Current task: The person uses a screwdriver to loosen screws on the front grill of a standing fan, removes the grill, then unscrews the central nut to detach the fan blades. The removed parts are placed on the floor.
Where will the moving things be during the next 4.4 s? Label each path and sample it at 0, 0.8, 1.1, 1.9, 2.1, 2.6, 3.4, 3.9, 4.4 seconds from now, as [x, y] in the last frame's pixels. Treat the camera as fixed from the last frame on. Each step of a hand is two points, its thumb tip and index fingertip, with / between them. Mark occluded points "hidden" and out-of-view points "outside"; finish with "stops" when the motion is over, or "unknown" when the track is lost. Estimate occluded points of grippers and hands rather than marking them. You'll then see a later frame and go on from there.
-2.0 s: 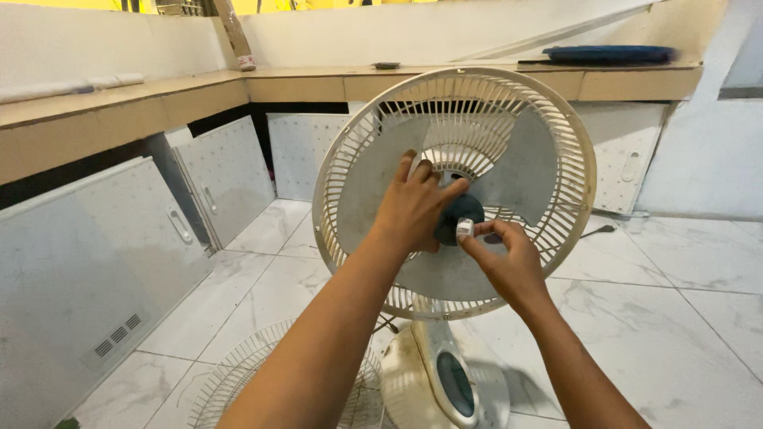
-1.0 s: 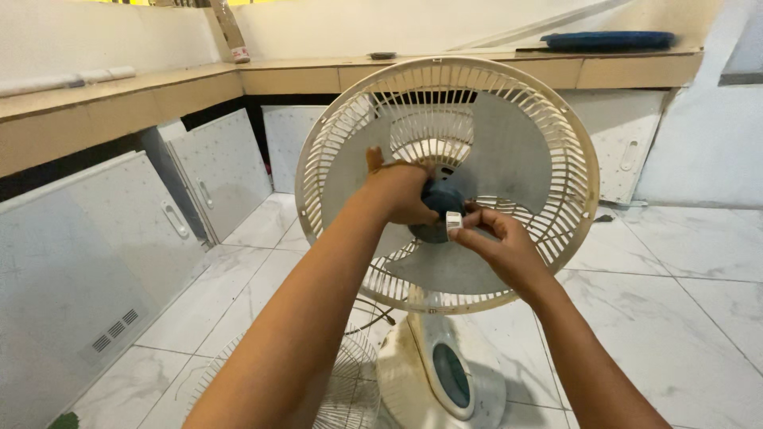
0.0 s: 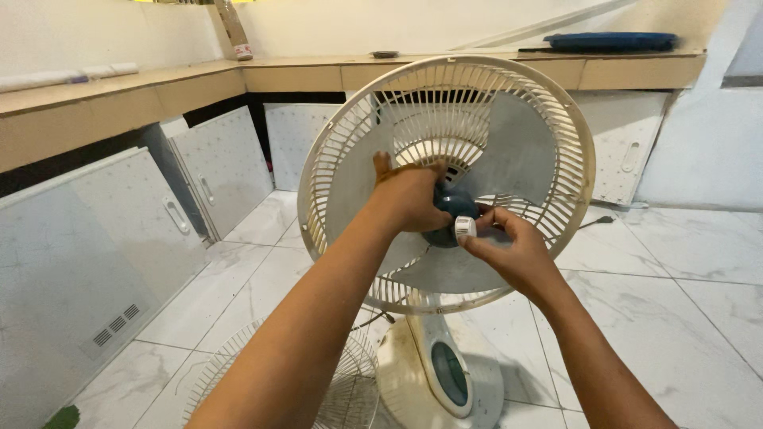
gray three-blade fan propeller with dark hub: [451, 216] [460, 213] [451, 219] [459, 212] [469, 214] [469, 214] [459, 213] [449, 213] [449, 216]
small white blade nut: [465, 228] [470, 229] [462, 238] [468, 225] [477, 224] [475, 222] [474, 230] [459, 233] [477, 194]
left hand: [441, 225]/[442, 177] [449, 214]/[451, 187] [444, 225]/[450, 190] [450, 211]/[447, 193] [462, 232]/[460, 173] [440, 254]/[455, 190] [433, 241]/[417, 215] [440, 237]/[407, 227] [439, 232]/[416, 233]
right hand: [462, 243]/[475, 237] [467, 242]/[476, 240] [461, 250]/[473, 245] [468, 239]/[476, 239] [475, 234]/[481, 236] [476, 237]/[486, 236] [482, 236]/[480, 239] [461, 243]/[461, 246] [474, 203]/[493, 192]

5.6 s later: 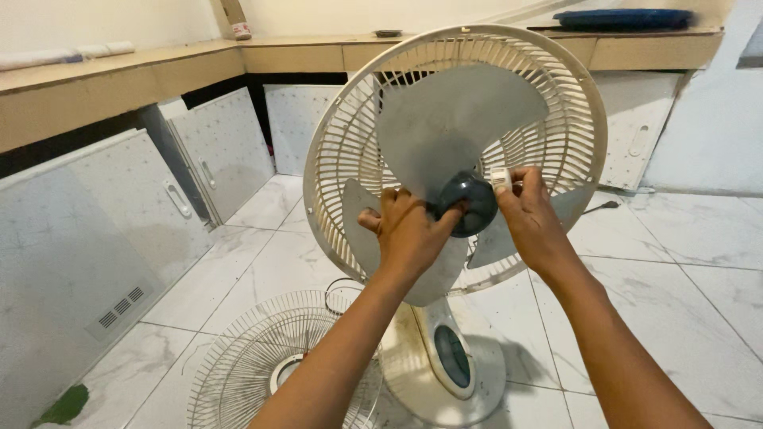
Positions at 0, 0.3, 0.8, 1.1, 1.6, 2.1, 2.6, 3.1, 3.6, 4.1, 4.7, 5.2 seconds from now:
gray three-blade fan propeller with dark hub: [466, 205] [460, 202] [457, 202] [457, 194] [473, 207] [497, 265] [477, 285] [362, 291] [258, 327] [268, 361] [269, 382] [274, 383]
small white blade nut: [501, 180] [491, 180] [490, 180] [488, 170] [507, 190] [499, 253] [477, 261] [374, 265] [269, 316] hidden hidden hidden
screwdriver with red and clear handle: hidden hidden hidden hidden hidden hidden hidden [285, 385] [285, 385] hidden hidden [304, 372]
left hand: [460, 214]/[431, 217] [455, 208]/[437, 215] [452, 204]/[435, 211] [458, 185]/[434, 208] [462, 189]/[456, 224] [483, 234]/[489, 268] [478, 266]/[463, 290] [360, 277]/[363, 272] [260, 320]/[262, 312] [275, 365]/[261, 348] [286, 381]/[241, 355] [274, 382]/[263, 351]
right hand: [498, 185]/[503, 178] [490, 188]/[501, 180] [490, 192]/[498, 184] [490, 184]/[500, 170] [505, 210]/[528, 191] [499, 284]/[518, 258] [489, 294]/[522, 226] [367, 306]/[394, 301] [249, 341]/[281, 324] [263, 367]/[287, 352] [286, 398]/[282, 371] [299, 396]/[321, 379]

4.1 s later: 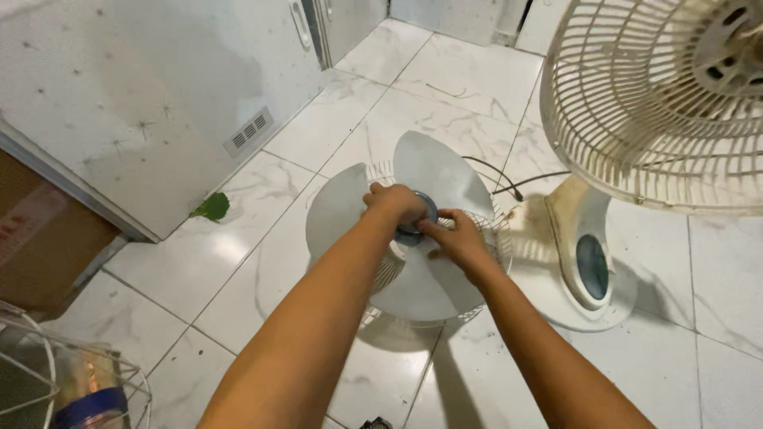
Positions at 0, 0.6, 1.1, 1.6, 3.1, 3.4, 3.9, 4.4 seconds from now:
gray three-blade fan propeller with dark hub: [411, 219] [395, 238] [390, 240] [408, 238] [431, 240] stops
screwdriver with red and clear handle: hidden hidden [422, 237] [449, 228] [477, 89] [664, 111] [725, 284] [639, 362]
left hand: [420, 224]/[400, 204] [416, 242]/[371, 206] [391, 238]/[383, 208] [400, 243]/[397, 215] [480, 99]/[477, 88] [632, 129]/[614, 104] [700, 296]/[686, 280] [623, 375]/[625, 368]
right hand: [420, 224]/[434, 216] [413, 256]/[408, 232] [415, 257]/[436, 249] [459, 243]/[470, 240] [481, 147]/[469, 152] [625, 194]/[593, 158] [695, 332]/[662, 301] [621, 384]/[611, 380]

